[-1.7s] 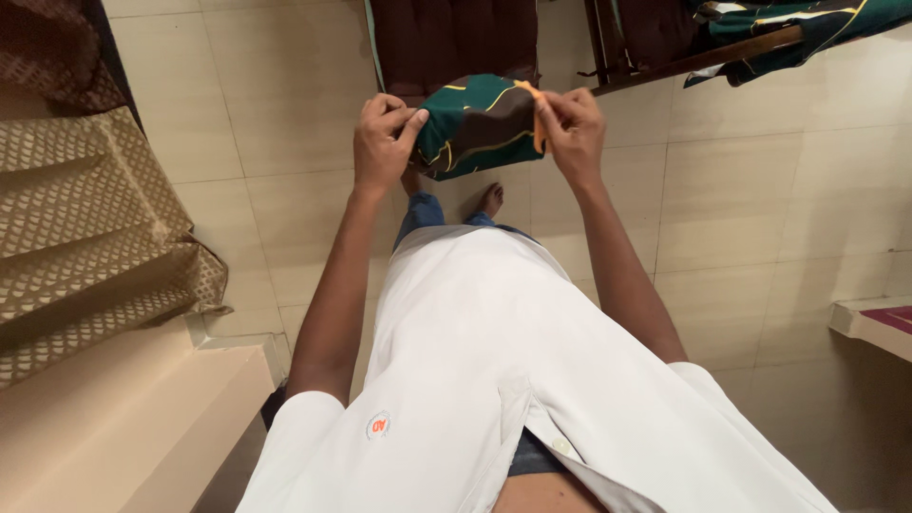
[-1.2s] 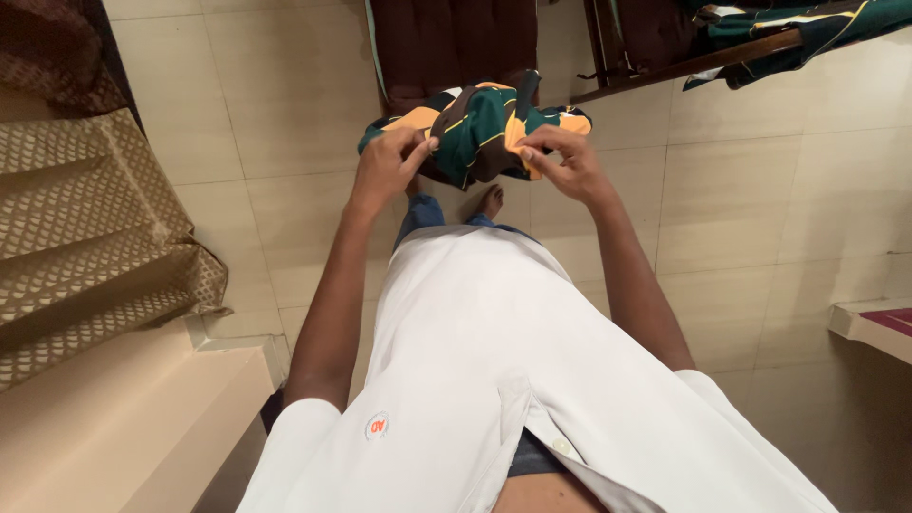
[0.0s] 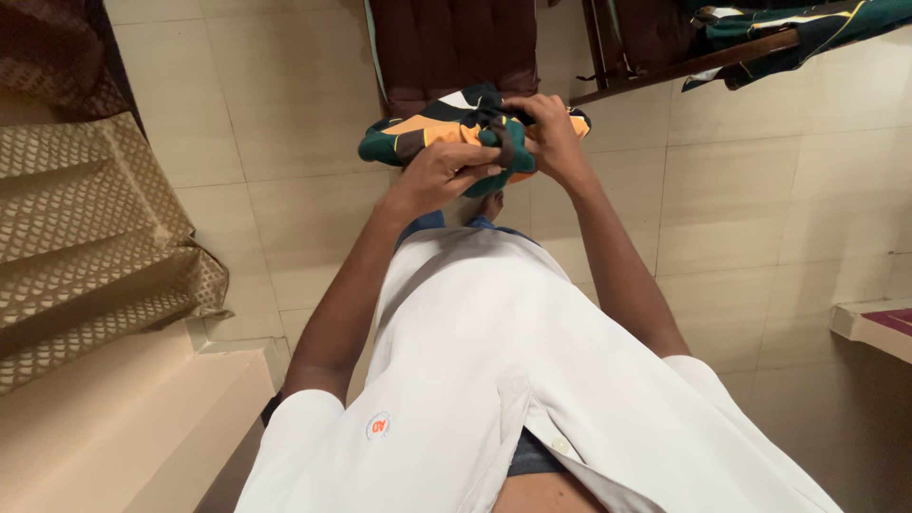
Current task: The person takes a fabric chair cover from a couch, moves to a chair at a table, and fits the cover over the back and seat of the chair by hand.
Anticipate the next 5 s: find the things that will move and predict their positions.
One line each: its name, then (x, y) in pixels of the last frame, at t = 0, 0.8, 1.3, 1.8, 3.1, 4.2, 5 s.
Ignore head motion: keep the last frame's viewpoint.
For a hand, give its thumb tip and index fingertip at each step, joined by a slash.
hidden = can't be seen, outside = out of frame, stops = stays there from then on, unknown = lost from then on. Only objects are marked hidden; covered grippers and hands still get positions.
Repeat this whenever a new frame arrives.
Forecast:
green, orange and brown patterned chair cover: (473, 131) (525, 133) (523, 134) (521, 116) (467, 134) stops
left hand: (495, 177)/(503, 160) (482, 185)/(467, 159) (487, 145)/(493, 120) (423, 110)/(435, 105) (380, 147)/(382, 141) (359, 151)/(354, 150) (373, 148)/(373, 132)
right hand: (511, 132)/(512, 101) (689, 105)/(691, 90) (655, 118)/(657, 102) (661, 106)/(687, 96) (551, 136)/(550, 113) (581, 128)/(587, 125) (566, 125)/(563, 111)

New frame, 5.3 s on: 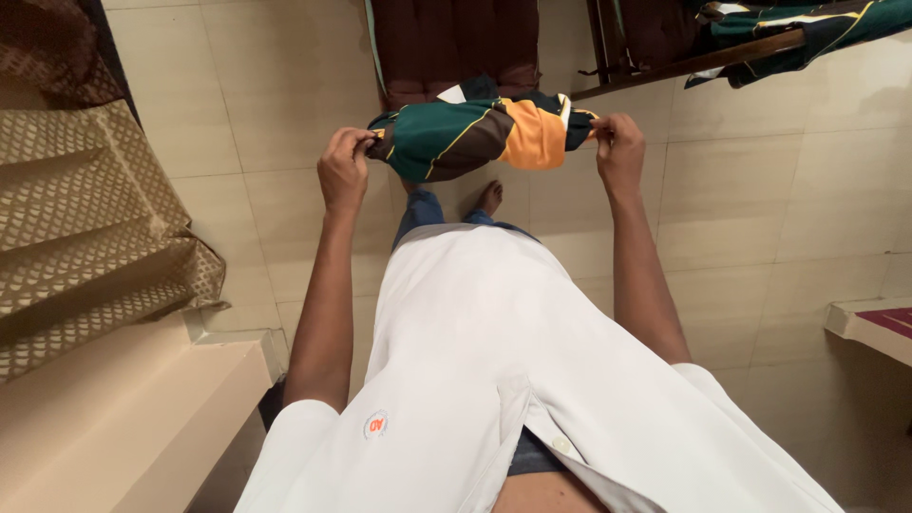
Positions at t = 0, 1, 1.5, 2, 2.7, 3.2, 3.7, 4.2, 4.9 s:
green, orange and brown patterned chair cover: (479, 135) (477, 134) (476, 134) (475, 130) (486, 107) (482, 129) stops
left hand: (364, 140)/(366, 136) (381, 139)/(379, 134) (359, 133)/(360, 131) (404, 133)/(401, 126) (391, 96)/(398, 91) (420, 151)/(401, 114) (385, 143)/(380, 140) (374, 147)/(366, 141) (382, 174)/(373, 171)
right hand: (599, 129)/(595, 123) (570, 124)/(572, 116) (593, 118)/(591, 111) (542, 126)/(550, 117) (574, 78)/(573, 76) (540, 138)/(569, 101) (563, 126)/(572, 120) (586, 118)/(588, 113) (558, 155)/(564, 154)

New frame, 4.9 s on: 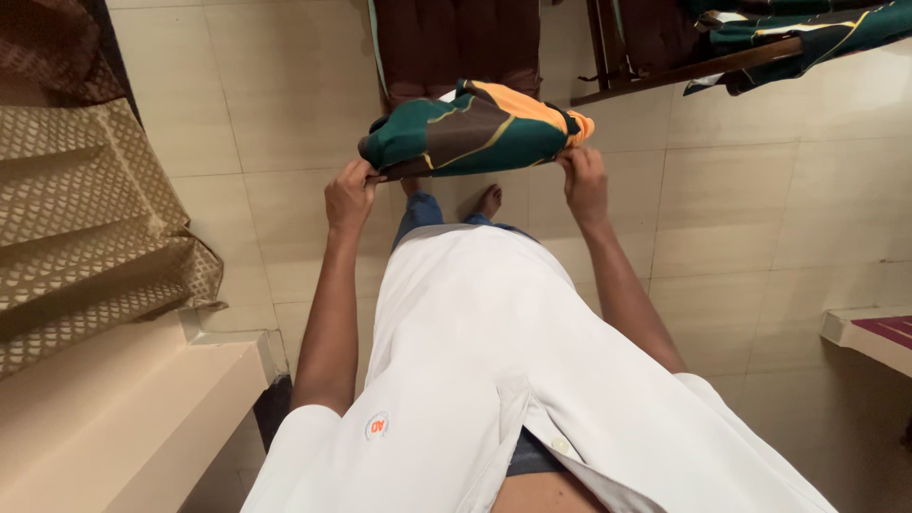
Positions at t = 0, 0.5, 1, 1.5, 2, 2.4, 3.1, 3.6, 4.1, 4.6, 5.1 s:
left hand: (383, 175)/(374, 172) (375, 157)/(363, 163) (376, 160)/(366, 144) (357, 164)/(353, 166) (377, 169)/(374, 159) (441, 163)/(441, 165) (437, 187)/(433, 187) (397, 183)/(394, 184) (385, 168)/(377, 147) (380, 166)/(373, 162) (390, 157)/(389, 151)
right hand: (557, 157)/(563, 157) (560, 145)/(568, 149) (567, 144)/(576, 129) (585, 144)/(588, 141) (571, 147)/(586, 138) (519, 158)/(521, 156) (524, 176)/(521, 185) (584, 157)/(592, 143) (582, 128)/(580, 128) (600, 138)/(601, 132) (567, 140)/(569, 134)

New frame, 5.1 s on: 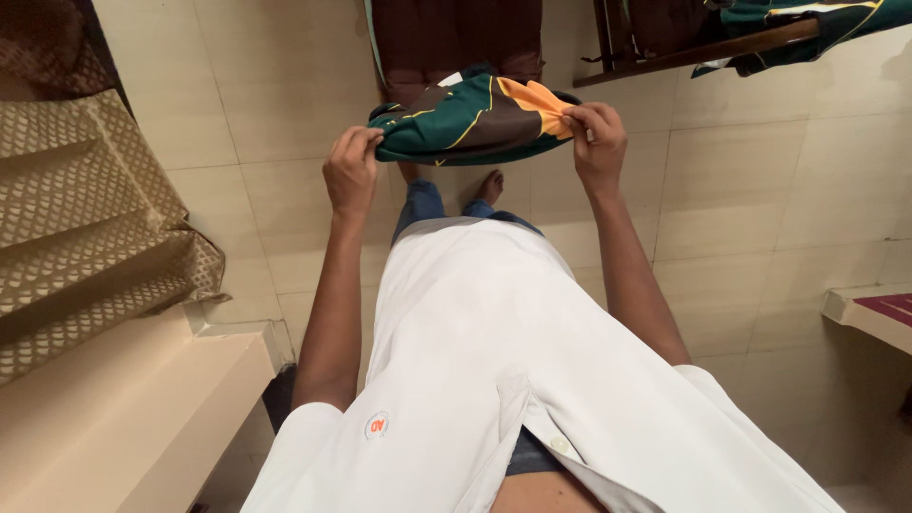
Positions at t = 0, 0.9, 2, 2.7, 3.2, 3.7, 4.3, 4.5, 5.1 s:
green, orange and brown patterned chair cover: (475, 117) (478, 123) (478, 121) (472, 117) (472, 116) (471, 123) (472, 123) (469, 123) (456, 114)
left hand: (380, 139)/(379, 132) (376, 162)/(371, 159) (441, 178)/(431, 179) (373, 110)/(369, 127) (364, 148)/(358, 135) (341, 141)/(339, 140) (369, 158)/(345, 142) (390, 167)/(375, 163) (430, 152)/(430, 154)
right hand: (565, 117)/(567, 111) (565, 138)/(575, 136) (571, 105)/(579, 102) (560, 127)/(560, 123) (569, 120)/(574, 112) (598, 117)/(599, 114) (591, 130)/(598, 112) (573, 135)/(599, 116) (508, 143)/(503, 145)

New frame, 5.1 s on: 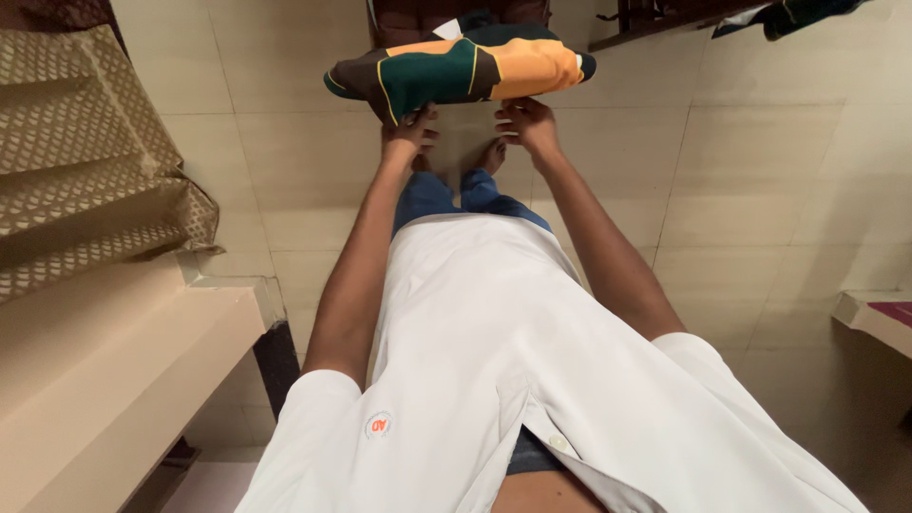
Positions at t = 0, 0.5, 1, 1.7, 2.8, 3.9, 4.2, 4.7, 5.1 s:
green, orange and brown patterned chair cover: (460, 70) (472, 60) (480, 41) (488, 2) (495, 26) (490, 29) (487, 32) (485, 52) (501, 51)
left hand: (430, 109)/(431, 113) (464, 97)/(467, 100) (472, 74)/(476, 79) (481, 70)/(475, 86) (478, 86)/(475, 89) (401, 60)/(389, 59) (392, 73)/(391, 84) (397, 82)/(381, 86) (399, 83)/(388, 89)
right hand: (512, 105)/(506, 107) (501, 94)/(495, 96) (506, 76)/(496, 80) (509, 77)/(506, 92) (506, 84)/(503, 86) (616, 25)/(622, 32) (604, 40)/(606, 45) (584, 46)/(590, 57) (585, 47)/(597, 36)

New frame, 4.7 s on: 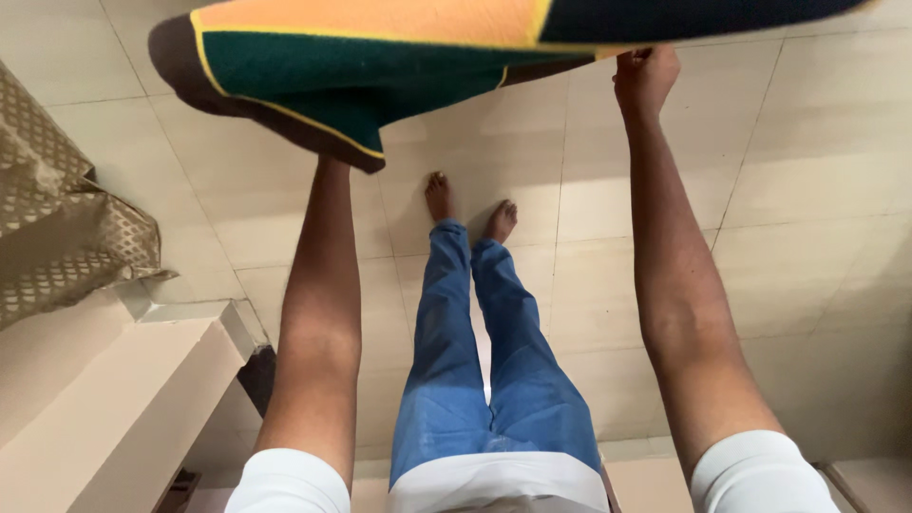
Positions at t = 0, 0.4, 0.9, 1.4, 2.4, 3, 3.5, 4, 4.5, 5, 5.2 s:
green, orange and brown patterned chair cover: (477, 43) (501, 48) (493, 102) (473, 154) (505, 116) (509, 120) (516, 156) (500, 156) (494, 154) (502, 170) (490, 137)
left hand: (353, 90)/(333, 93) (356, 99)/(342, 105) (315, 192)/(332, 173) (164, 116)/(224, 118) (410, 34)/(401, 43) (368, 197)/(341, 142) (331, 154)/(328, 149) (315, 178)/(338, 207) (273, 150)/(275, 176) (435, 209)/(449, 195) (399, 150)/(412, 159)
right hand: (626, 33)/(633, 48) (628, 39)/(647, 21) (887, 38)/(831, 60) (784, 102)/(778, 98) (605, 94)/(617, 85) (705, 78)/(696, 71) (728, 181)/(733, 178) (705, 208)/(709, 200) (687, 206)/(701, 199) (648, 175)/(644, 161) (641, 97)/(648, 121)

